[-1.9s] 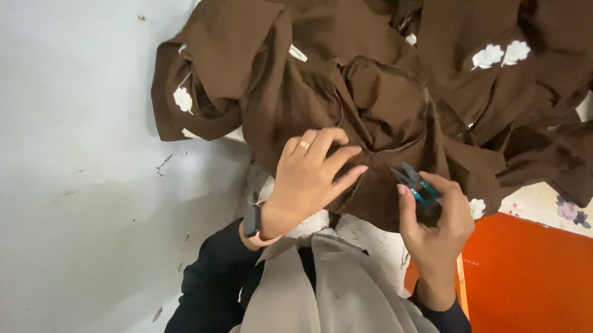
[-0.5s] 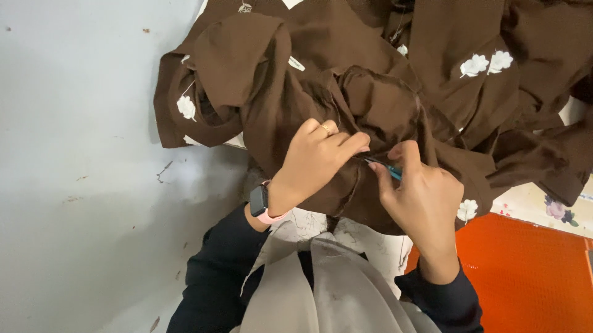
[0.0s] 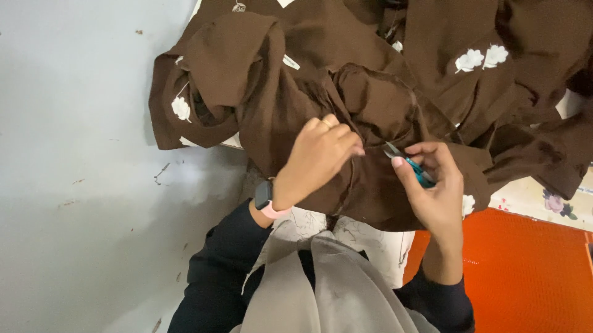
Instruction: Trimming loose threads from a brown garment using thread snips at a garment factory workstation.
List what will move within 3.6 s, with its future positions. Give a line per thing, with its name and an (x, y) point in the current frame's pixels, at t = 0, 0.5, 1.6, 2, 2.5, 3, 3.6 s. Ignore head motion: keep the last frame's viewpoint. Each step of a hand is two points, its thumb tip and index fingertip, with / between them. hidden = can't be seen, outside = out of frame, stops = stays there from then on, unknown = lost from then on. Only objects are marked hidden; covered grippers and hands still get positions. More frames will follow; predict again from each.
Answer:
teal thread snips: (411, 167) (386, 167) (440, 171) (438, 196) (416, 181) (437, 170) (421, 184)
left hand: (363, 151)/(354, 146) (364, 143)/(352, 142) (381, 180)/(348, 172) (381, 178)/(351, 173) (383, 184)/(361, 158) (372, 175)/(390, 153) (377, 184)/(386, 138)
right hand: (394, 159)/(410, 151) (372, 163)/(393, 157) (411, 164)/(419, 160) (402, 183)/(405, 184) (385, 157)/(387, 162) (406, 165)/(431, 163) (397, 167)/(422, 176)

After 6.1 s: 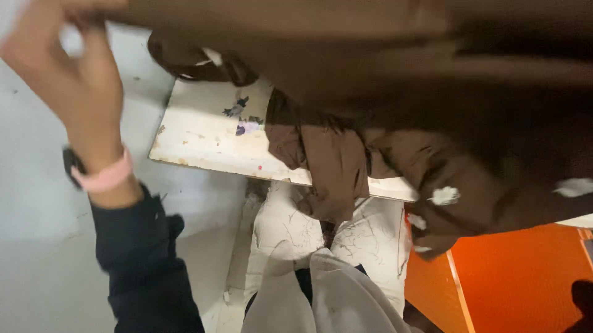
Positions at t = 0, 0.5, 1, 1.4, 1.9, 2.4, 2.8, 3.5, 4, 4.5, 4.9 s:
teal thread snips: hidden hidden (480, 247) (408, 245) (369, 218) (367, 213) (431, 193) (364, 226) (353, 216) (458, 219) (510, 208)
brown garment with white flowers: (389, 93) (355, 136) (352, 141) (349, 138) (350, 137) (348, 137) (348, 139) (347, 141) (346, 141) (348, 141) (352, 148)
left hand: (82, 10)/(104, 15) (241, 185)/(245, 172) (346, 217)/(340, 205) (351, 194)/(347, 193) (342, 201)/(339, 202) (351, 204)/(347, 189) (346, 199)/(345, 197) (340, 238)/(338, 243) (340, 240)/(340, 242) (345, 229)/(338, 216) (333, 165)/(336, 175)

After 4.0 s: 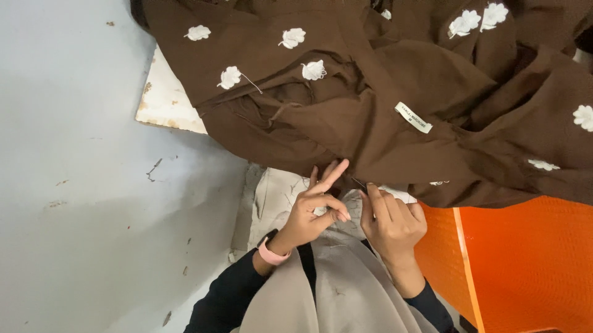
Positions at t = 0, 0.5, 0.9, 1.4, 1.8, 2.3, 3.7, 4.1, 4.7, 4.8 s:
teal thread snips: (365, 190) (483, 196) (552, 185) (552, 121) (532, 108) (432, 223) (447, 182) (441, 186) (492, 181) (500, 188)
brown garment with white flowers: (361, 104) (362, 105) (368, 112) (374, 105) (377, 105) (373, 103) (373, 108) (373, 109) (361, 108) (361, 107)
left hand: (350, 215)/(349, 218) (355, 203)/(348, 189) (347, 132)/(349, 144) (329, 95)/(325, 88) (413, 144)/(408, 113) (400, 148)/(391, 108) (387, 162)/(430, 142) (395, 166)/(439, 150) (392, 230)/(404, 229) (381, 251)/(391, 240)
right hand: (365, 192)/(370, 185) (465, 182)/(500, 173) (547, 157)/(543, 170) (539, 88)/(537, 110) (520, 85)/(518, 91) (424, 187)/(423, 189) (426, 170)/(451, 179) (421, 171)/(440, 182) (465, 166)/(471, 167) (465, 172)/(477, 171)

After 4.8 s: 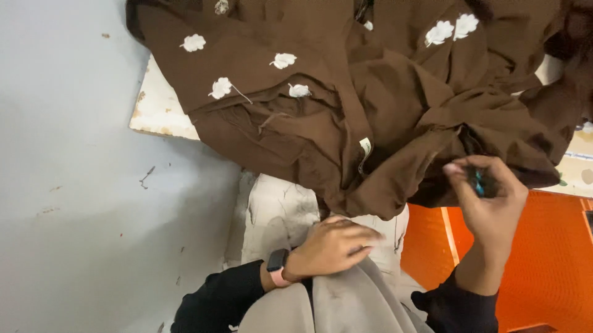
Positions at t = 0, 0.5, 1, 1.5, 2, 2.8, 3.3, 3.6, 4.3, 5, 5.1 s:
teal thread snips: (478, 182) (470, 198) (408, 236) (384, 211) (527, 218) (419, 199) (374, 256) (384, 228) (354, 213) (360, 189) (345, 191)
brown garment with white flowers: (347, 111) (347, 116) (358, 119) (355, 122) (356, 122) (356, 128) (354, 131) (350, 133) (350, 135) stops
left hand: (371, 248)/(381, 237) (313, 184)/(316, 178) (367, 209)/(363, 200) (363, 216)/(359, 194) (322, 204)/(308, 182) (350, 211)/(344, 180) (350, 236)/(346, 217) (335, 224)/(341, 228) (332, 227)/(337, 235) (303, 171)/(287, 147) (307, 176)/(288, 153)
right hand: (446, 169)/(457, 167) (451, 180)/(458, 175) (393, 210)/(395, 197) (371, 195)/(366, 197) (520, 182)/(502, 198) (404, 167)/(410, 174) (354, 235)/(364, 234) (375, 228)/(381, 216) (355, 209)/(359, 206) (329, 175)/(332, 168) (321, 174)/(325, 170)

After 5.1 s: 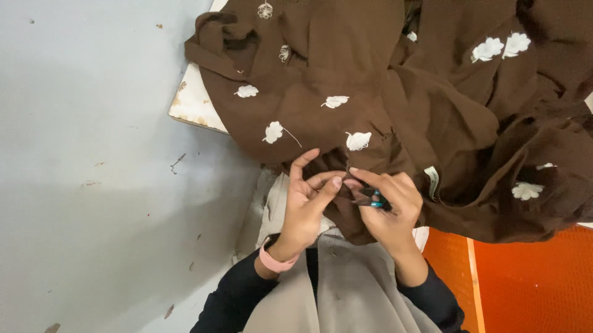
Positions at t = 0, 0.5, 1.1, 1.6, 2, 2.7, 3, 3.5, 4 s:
teal thread snips: (372, 198) (377, 205) (375, 191) (376, 188) (380, 189) (406, 255) (416, 184) (422, 169) (487, 160)
left hand: (333, 179)/(316, 154) (343, 184)/(323, 157) (338, 183)/(321, 160) (336, 182)/(318, 161) (337, 182)/(316, 161) (334, 181)/(321, 162) (356, 218)/(346, 186) (371, 114)/(367, 103) (358, 132)/(337, 122)
right hand: (350, 179)/(354, 175) (355, 185)/(361, 181) (364, 193)/(370, 182) (365, 188)/(370, 183) (365, 187)/(372, 177) (381, 241)/(379, 244) (396, 162)/(419, 142) (399, 160)/(411, 140) (457, 147)/(467, 141)

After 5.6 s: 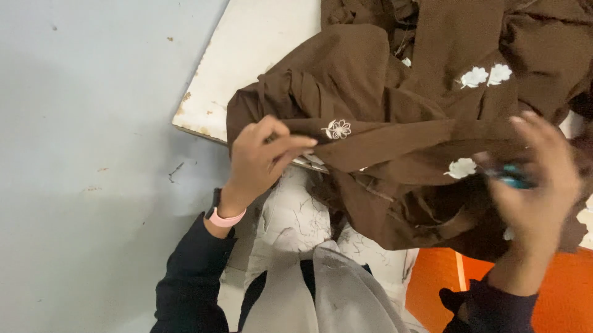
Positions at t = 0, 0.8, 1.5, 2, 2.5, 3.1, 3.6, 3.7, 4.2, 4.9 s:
teal thread snips: (508, 176) hidden hidden (425, 145) (428, 148) (443, 176) (494, 182) (470, 173) (394, 166) (374, 165)
brown garment with white flowers: (389, 157) (399, 84) (380, 104) (380, 110) (376, 114) (387, 118) (399, 131) (398, 131) (400, 131) (395, 128)
left hand: (298, 142)/(311, 141) outside (274, 154)/(280, 145) (308, 136)/(306, 134) (280, 153)/(275, 143) (239, 164)/(233, 148) (258, 141)/(251, 144) (262, 136)/(249, 129) (333, 156)/(332, 151) (322, 140)/(322, 140)

